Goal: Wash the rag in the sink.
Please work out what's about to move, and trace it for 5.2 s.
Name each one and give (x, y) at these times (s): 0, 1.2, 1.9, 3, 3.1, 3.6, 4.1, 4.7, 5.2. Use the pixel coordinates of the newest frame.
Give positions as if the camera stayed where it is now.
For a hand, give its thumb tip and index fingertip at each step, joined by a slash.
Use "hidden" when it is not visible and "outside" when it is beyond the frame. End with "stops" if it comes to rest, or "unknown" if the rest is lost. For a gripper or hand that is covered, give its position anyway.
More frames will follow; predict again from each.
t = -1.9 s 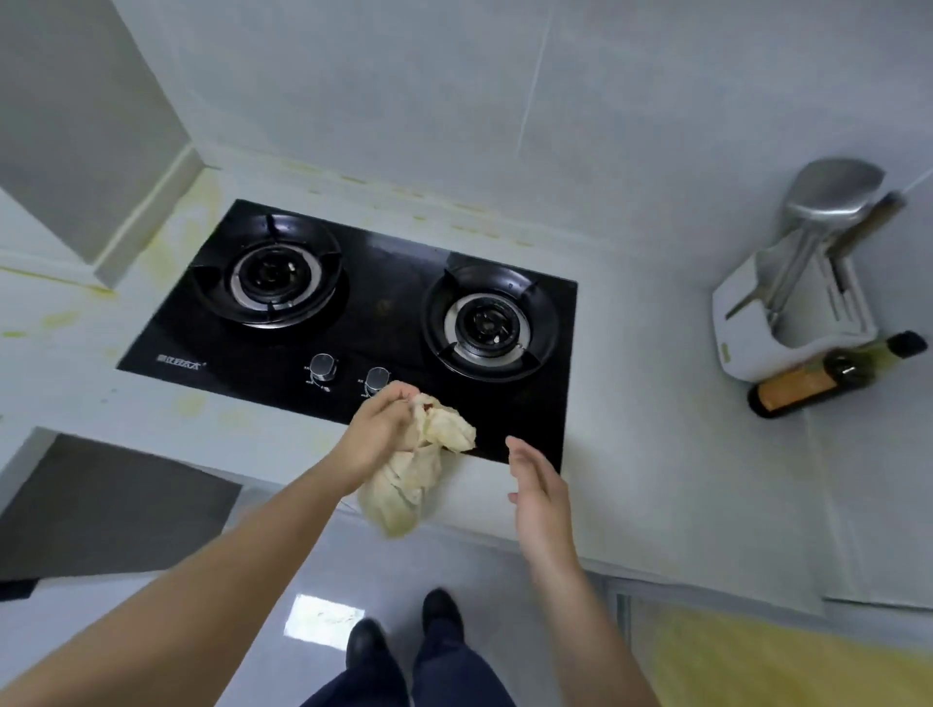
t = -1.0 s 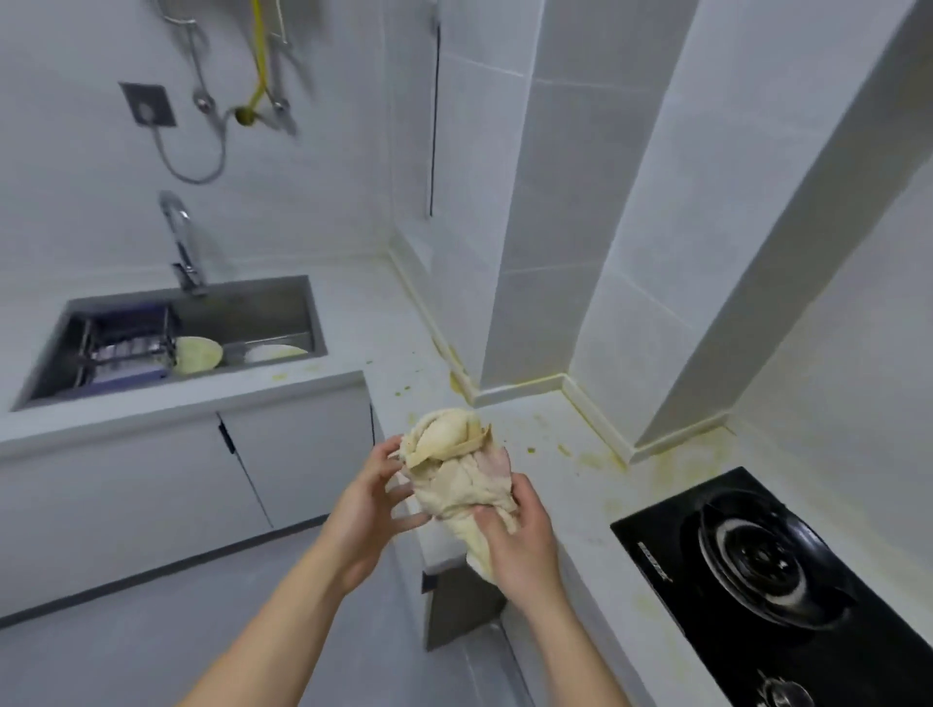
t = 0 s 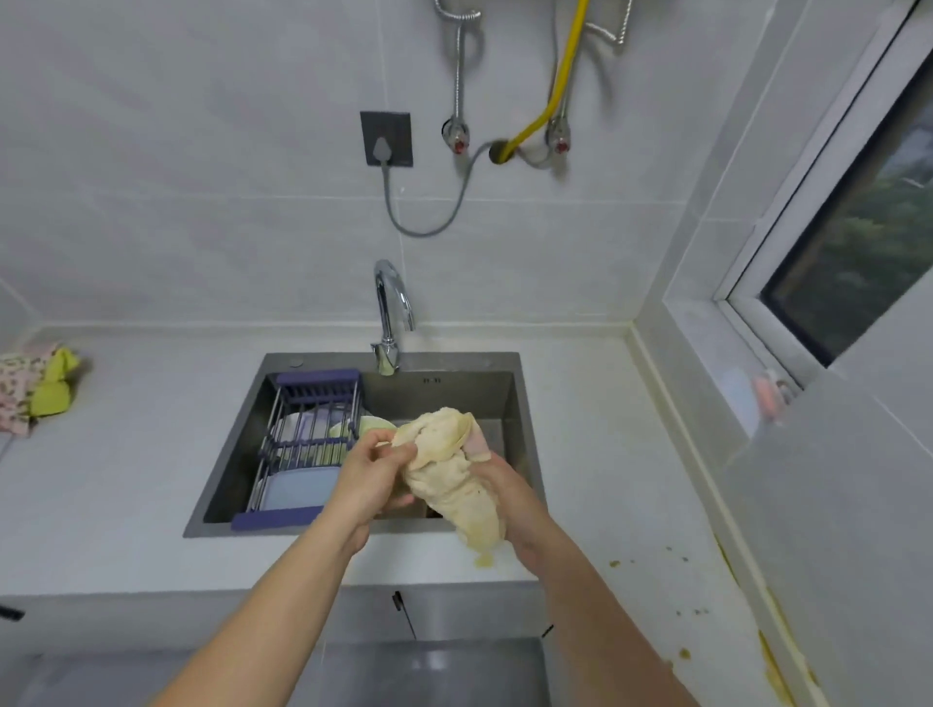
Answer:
cream rag with red print: (449, 469) (417, 372) (417, 372) (406, 368) (411, 373) (418, 375) (418, 388) (420, 375) (414, 380)
left hand: (414, 447)/(409, 442) (392, 360)/(394, 343) (399, 349)/(408, 354) (393, 342)/(407, 346) (391, 340)/(405, 346) (406, 335)/(422, 352) (408, 358)/(418, 362) (407, 348)/(415, 349) (405, 359)/(401, 368)
right hand: (462, 466)/(447, 452) (425, 364)/(426, 356) (419, 353)/(440, 348) (413, 362)/(409, 368) (419, 352)/(421, 369) (414, 354)/(414, 362) (416, 360)/(414, 373) (412, 352)/(410, 381) (421, 382)/(420, 384)

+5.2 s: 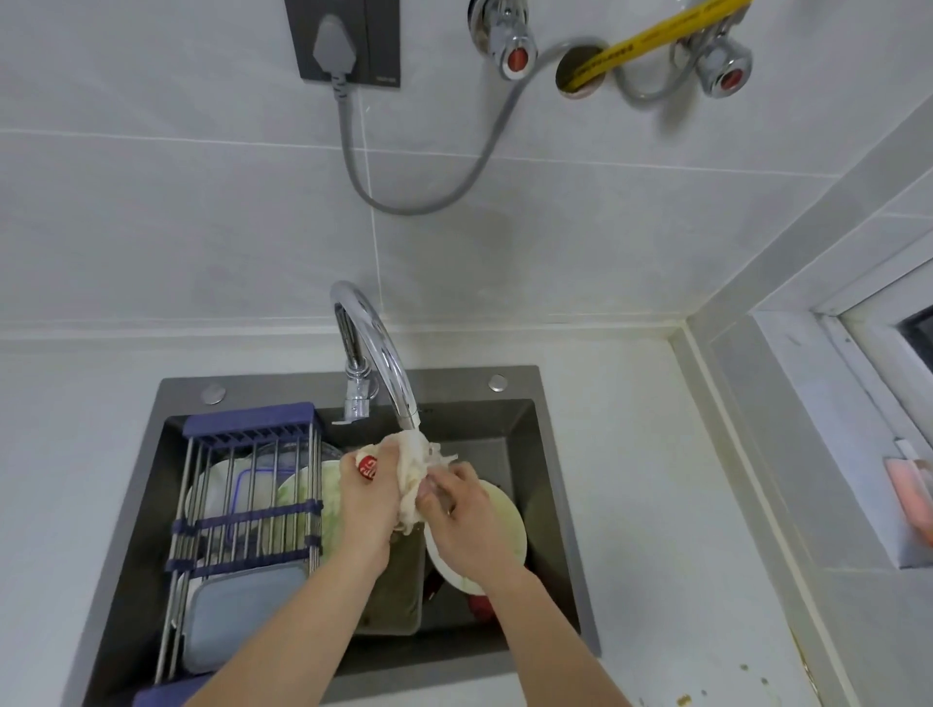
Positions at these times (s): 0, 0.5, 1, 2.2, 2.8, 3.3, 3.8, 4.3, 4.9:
cream rag with red print: (408, 474) (398, 462) (421, 483) (412, 479) (416, 487) (430, 478) (415, 469) (418, 476) (399, 460)
left hand: (392, 440)/(385, 446) (375, 416)/(369, 417) (392, 432)/(411, 438) (397, 445)/(400, 460) (392, 433)/(384, 426) (394, 414)/(403, 423) (393, 423)/(405, 441) (356, 404)/(362, 414) (413, 463)/(415, 460)
right hand: (423, 486)/(418, 476) (414, 484)/(419, 492) (439, 437)/(417, 450) (470, 470)/(471, 475) (436, 453)/(431, 480) (429, 451)/(443, 446) (400, 439)/(416, 468) (433, 442)/(440, 453) (423, 456)/(406, 450)

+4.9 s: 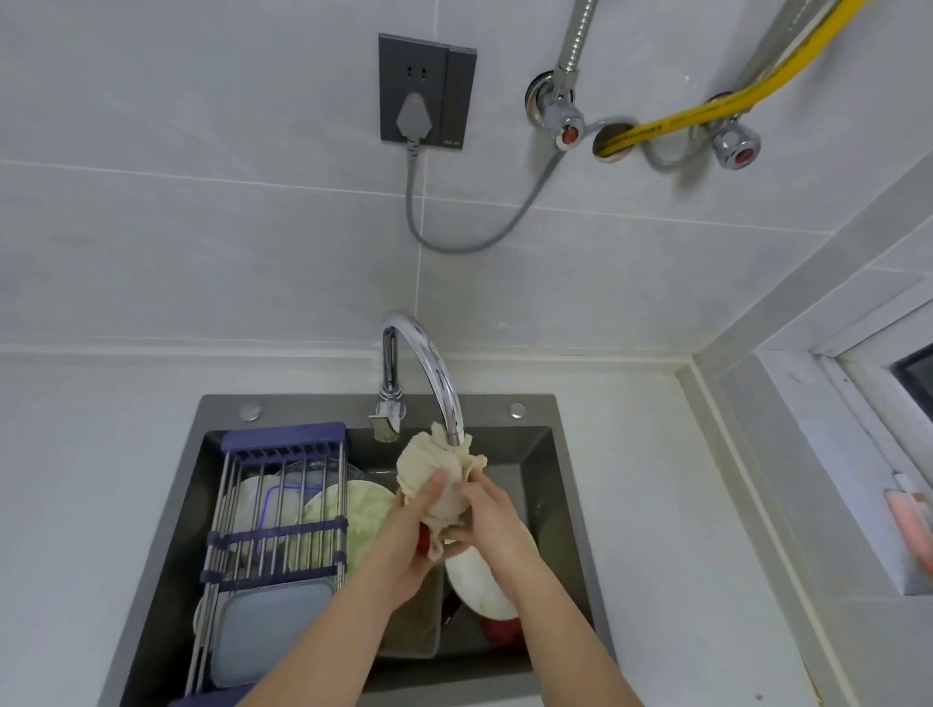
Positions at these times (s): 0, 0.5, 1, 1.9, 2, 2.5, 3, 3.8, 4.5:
cream rag with red print: (437, 477) (482, 520) (515, 489) (533, 486) (540, 499) (531, 481) (558, 469) (522, 453) (539, 446)
left hand: (453, 479)/(449, 478) (502, 589)/(501, 508) (488, 511)/(489, 502) (532, 538)/(541, 482) (535, 554)/(537, 508) (489, 473)/(495, 458) (582, 531)/(544, 432) (582, 498)/(536, 456) (551, 506)/(548, 457)
right hand: (461, 473)/(444, 467) (476, 581)/(499, 466) (535, 509)/(534, 489) (533, 527)/(557, 430) (559, 500)/(555, 416) (533, 497)/(557, 496) (556, 471)/(559, 446) (595, 478)/(593, 418) (546, 450)/(530, 364)

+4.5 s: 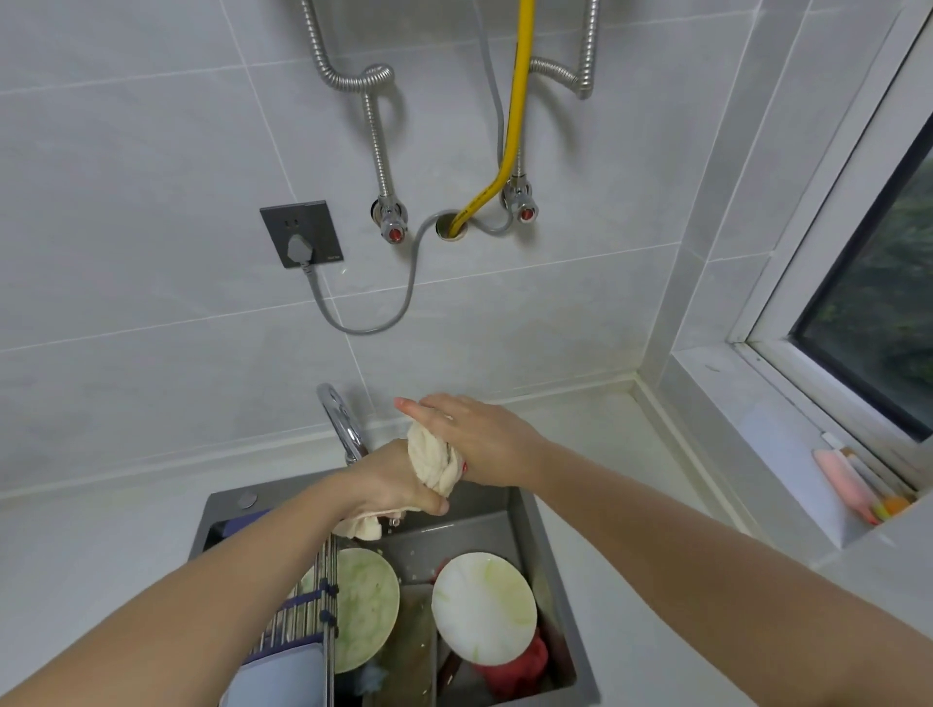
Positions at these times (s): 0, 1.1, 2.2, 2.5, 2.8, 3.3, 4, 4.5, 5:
cream rag with red print: (432, 464) (468, 506) (461, 536) (462, 518) (454, 484) (456, 478) (420, 479) (419, 470) (433, 467)
left hand: (445, 511)/(448, 473) (458, 528)/(455, 480) (438, 547)/(441, 529) (476, 573)/(469, 470) (468, 517)/(462, 474) (471, 476)/(487, 480) (448, 470)/(463, 472) (441, 493)/(441, 474) (462, 482)/(452, 460)
right hand: (447, 468)/(404, 398) (462, 538)/(493, 450) (465, 577)/(472, 568) (461, 538)/(478, 478) (471, 502)/(491, 419) (491, 485)/(497, 462) (440, 515)/(448, 434) (408, 539)/(411, 520) (426, 545)/(435, 504)

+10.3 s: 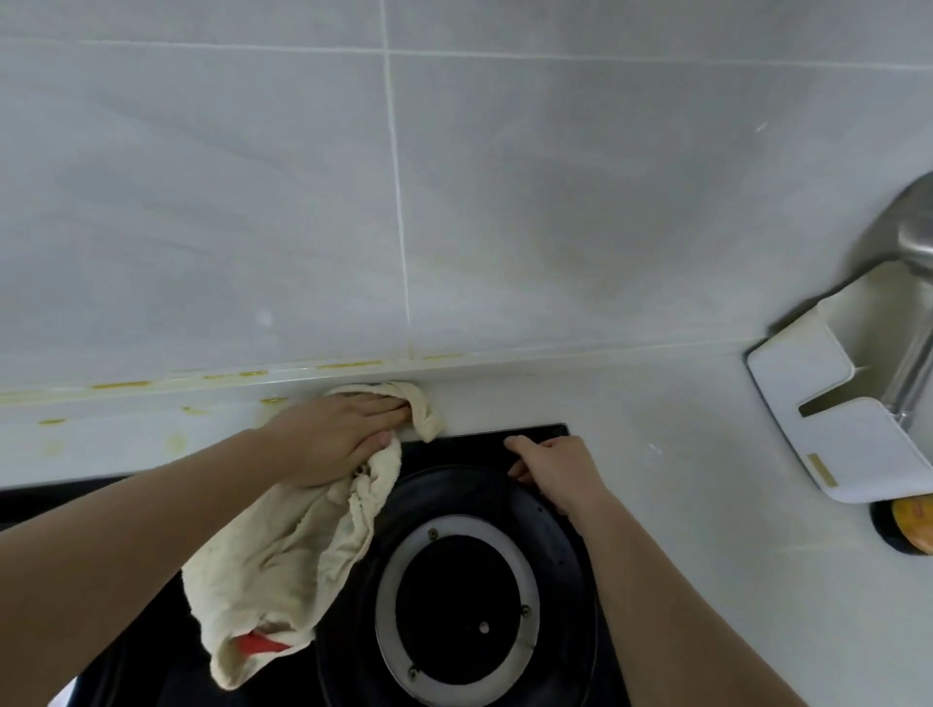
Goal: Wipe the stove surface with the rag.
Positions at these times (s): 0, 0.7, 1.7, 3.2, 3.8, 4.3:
cream rag with red print: (303, 528) (259, 536) (435, 445) (246, 502) (234, 503) (148, 476)
left hand: (393, 429)/(408, 406) (222, 438)/(221, 440) (476, 395)/(528, 358) (129, 449)/(158, 392) (189, 457)/(195, 380) (89, 468)/(73, 400)
right hand: (506, 438)/(509, 476) (505, 430)/(516, 474) (506, 428)/(516, 473) (497, 436)/(519, 471) (281, 508)/(306, 440) (170, 590)/(205, 492)

